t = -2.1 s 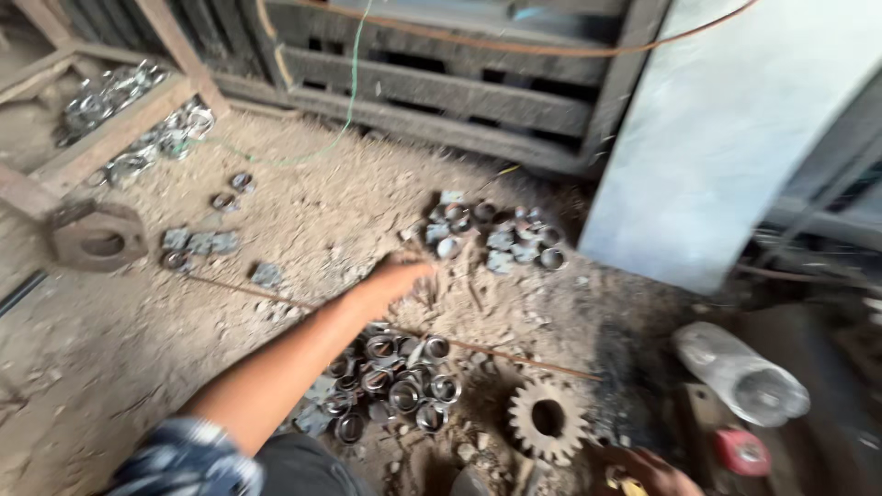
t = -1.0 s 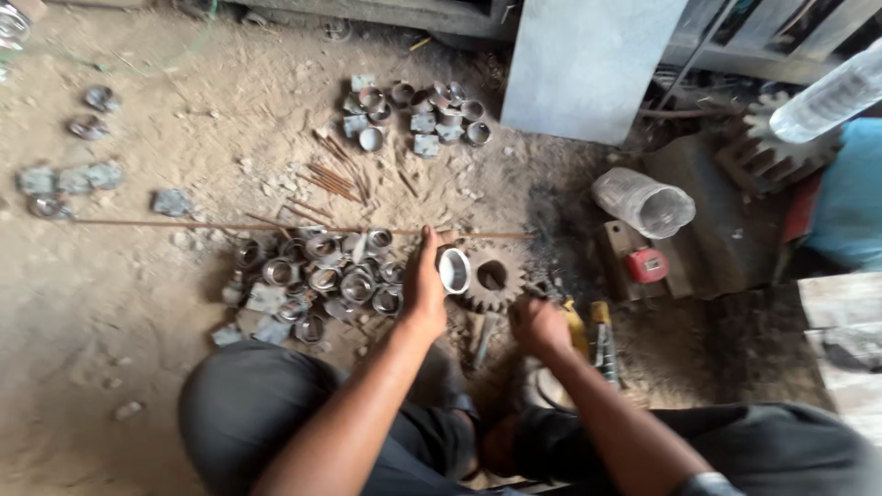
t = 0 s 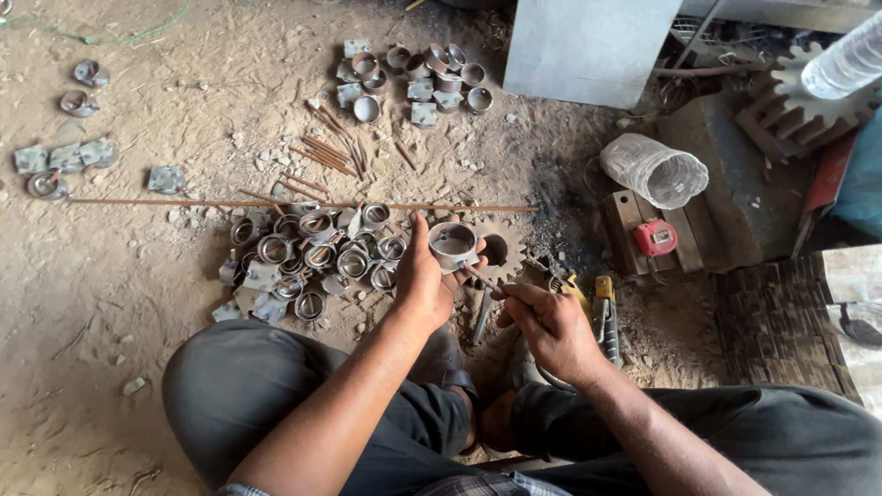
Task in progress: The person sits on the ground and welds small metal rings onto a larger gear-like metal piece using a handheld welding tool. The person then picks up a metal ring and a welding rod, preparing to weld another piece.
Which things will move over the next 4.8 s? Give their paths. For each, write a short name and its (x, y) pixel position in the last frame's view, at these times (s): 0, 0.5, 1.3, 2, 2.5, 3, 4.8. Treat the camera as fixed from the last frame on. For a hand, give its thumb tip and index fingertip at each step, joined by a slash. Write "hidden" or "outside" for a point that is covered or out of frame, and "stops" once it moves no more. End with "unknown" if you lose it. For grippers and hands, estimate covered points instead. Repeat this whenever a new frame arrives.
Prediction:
metal cup with base plate: (453, 245) (453, 241) (486, 252) (465, 251) (448, 256) (434, 260) hidden
short rusty rod: (484, 280) (488, 277) (500, 273) hidden hidden (468, 275) hidden
left hand: (414, 218)/(456, 220) (413, 216)/(456, 213) (450, 227)/(486, 221) (520, 259)/(530, 254) unknown
right hand: (509, 302)/(497, 294) (514, 297)/(501, 293) (520, 291)/(497, 298) (499, 300)/(486, 290) (492, 310)/(481, 294) (490, 311)/(485, 292) (632, 182)/(623, 173)

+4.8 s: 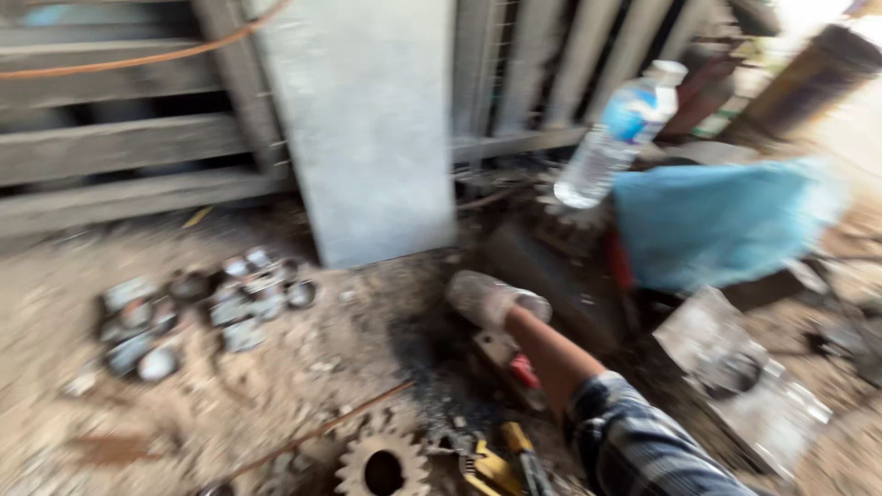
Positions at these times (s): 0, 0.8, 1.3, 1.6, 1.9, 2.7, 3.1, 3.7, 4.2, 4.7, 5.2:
left hand: (375, 482)/(351, 451) outside/(317, 490) outside outside outside/(315, 488) outside/(288, 492) outside/(292, 493) outside outside outside outside
right hand: (480, 314)/(470, 306) (512, 339)/(511, 335) outside outside outside outside outside outside outside outside outside

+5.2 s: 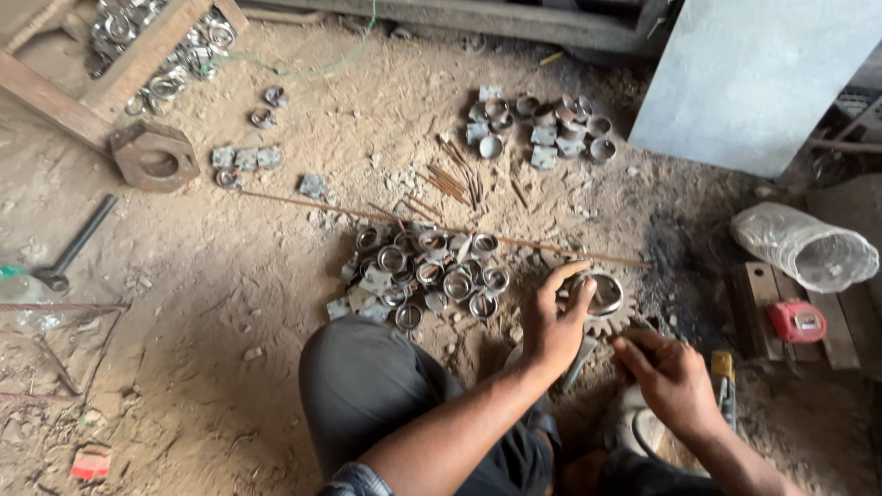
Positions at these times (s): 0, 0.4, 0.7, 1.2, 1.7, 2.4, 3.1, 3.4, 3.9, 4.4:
metal cup with base plate: (595, 293) (604, 287) (595, 287) (574, 274) (581, 297) (593, 283) (624, 298) (623, 292) (614, 284) (624, 282)
short rusty rod: (609, 318) (615, 317) (613, 312) hidden hidden (583, 267) (609, 281) (609, 275) (603, 276) (614, 272)
shiny metal ring: (597, 293) (605, 287) (597, 286) (574, 267) (582, 296) (593, 282) (625, 297) (625, 290) (616, 283) (626, 281)
left hand: (592, 284)/(587, 266) (599, 274)/(595, 251) (597, 281)/(588, 257) (581, 264)/(569, 245) (577, 293)/(572, 270) (596, 270)/(587, 265) (616, 288)/(623, 285) (614, 291)/(617, 278) (606, 284)/(608, 267) (619, 294)/(619, 266)
right hand: (617, 342)/(611, 337) (625, 336)/(614, 353) (621, 333)/(619, 325) (633, 323)/(631, 289) (700, 308)/(706, 287) (667, 327)/(677, 297) (646, 324)/(653, 313) (647, 314)/(654, 310) (647, 310)/(659, 305) (660, 301)/(656, 311)

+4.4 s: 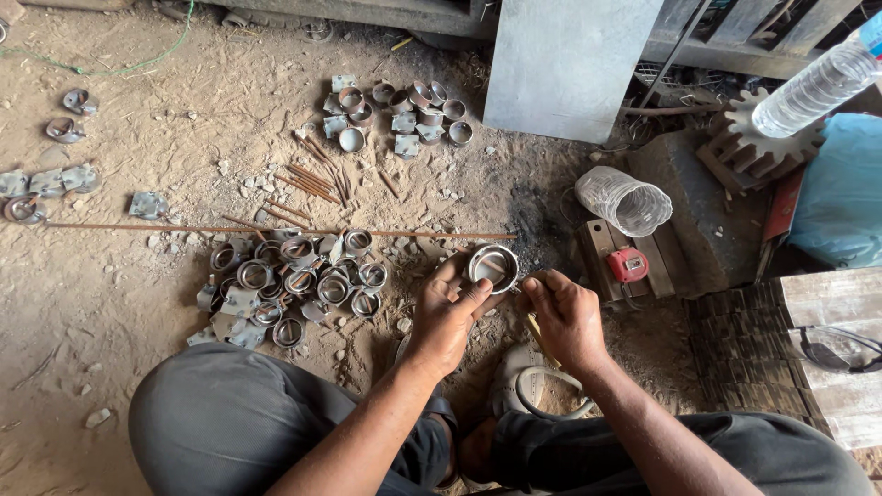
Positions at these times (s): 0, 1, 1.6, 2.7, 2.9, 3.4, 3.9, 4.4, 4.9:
metal cup with base plate: (492, 270) (491, 273) (486, 271) (487, 273) (488, 273) (456, 282) (449, 285) (451, 281) (457, 282)
shiny metal ring: (493, 269) (492, 272) (488, 270) (488, 272) (489, 272) (456, 281) (449, 283) (451, 279) (458, 280)
yellow and black welding electrode holder: (595, 347) (595, 347) (595, 347) (595, 347) (595, 347) (595, 347) (594, 334) (581, 314) (511, 300)
left hand: (488, 283)/(487, 255) (484, 284)/(487, 256) (481, 283)/(483, 257) (483, 282)/(482, 255) (484, 281)/(482, 256) (452, 287)/(444, 283) (447, 291)/(432, 281) (449, 292)/(435, 284) (456, 295)/(440, 278)
right hand: (527, 283)/(526, 292) (522, 284)/(518, 305) (541, 271)/(522, 283) (526, 279)/(516, 296) (528, 276)/(514, 293) (682, 266)/(664, 271) (563, 329)/(596, 335) (576, 306)/(580, 326) (505, 302)/(506, 307)

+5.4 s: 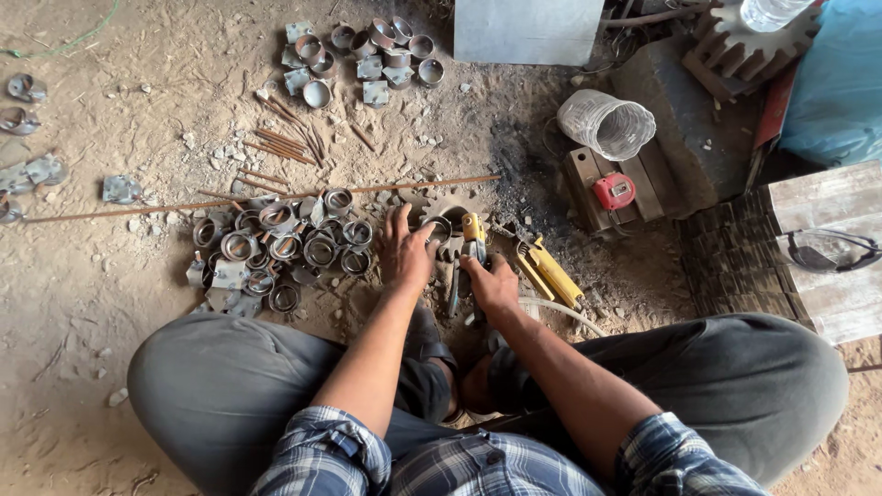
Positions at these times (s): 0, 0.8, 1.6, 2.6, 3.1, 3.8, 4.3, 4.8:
yellow and black welding electrode holder: (475, 248) (504, 249) (502, 257) (508, 251) (490, 242) (480, 257) (476, 261) (487, 256)
left hand: (438, 244)/(432, 227) (434, 249)/(429, 230) (434, 241)/(431, 224) (431, 238)/(425, 219) (425, 210)/(427, 200) (460, 228)/(456, 217) (440, 232)/(442, 220) (403, 209)/(398, 211)
right hand: (465, 259)/(475, 262) (492, 258)/(493, 259) (495, 273)/(512, 268) (498, 262)/(495, 259) (490, 256)/(482, 242) (476, 274)/(468, 252) (472, 279)/(468, 264) (477, 268)/(479, 260)

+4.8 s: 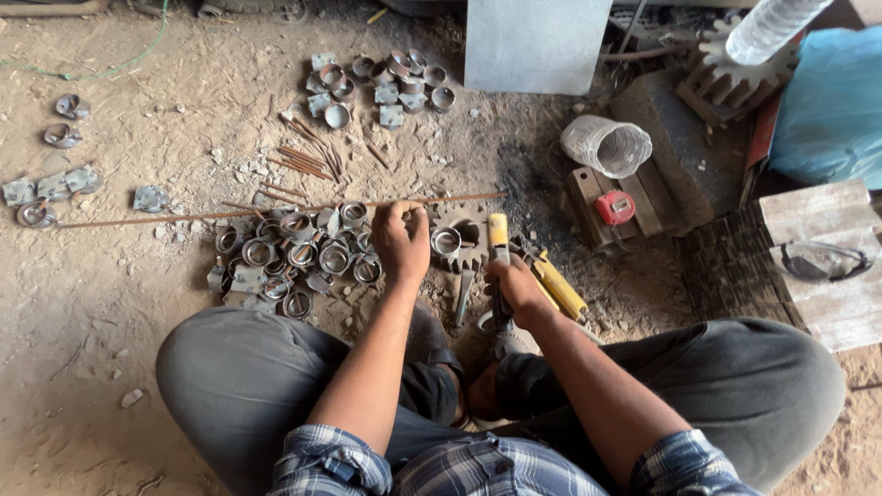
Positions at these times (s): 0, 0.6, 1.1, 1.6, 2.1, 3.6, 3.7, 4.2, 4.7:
left hand: (421, 210)/(416, 212) (455, 250)/(451, 231) (443, 255)/(446, 244) (455, 252)/(452, 242) (443, 242)/(443, 253) (452, 251)/(446, 244) (452, 254)/(446, 248) (443, 251)/(424, 261) (448, 250)/(430, 263)
right hand: (488, 268)/(490, 262) (479, 260)/(493, 268) (472, 263)/(490, 271) (471, 270)/(487, 276) (477, 256)/(495, 257) (481, 262)/(494, 258) (479, 259)/(494, 257) (473, 264)/(488, 260) (474, 266)/(481, 262)

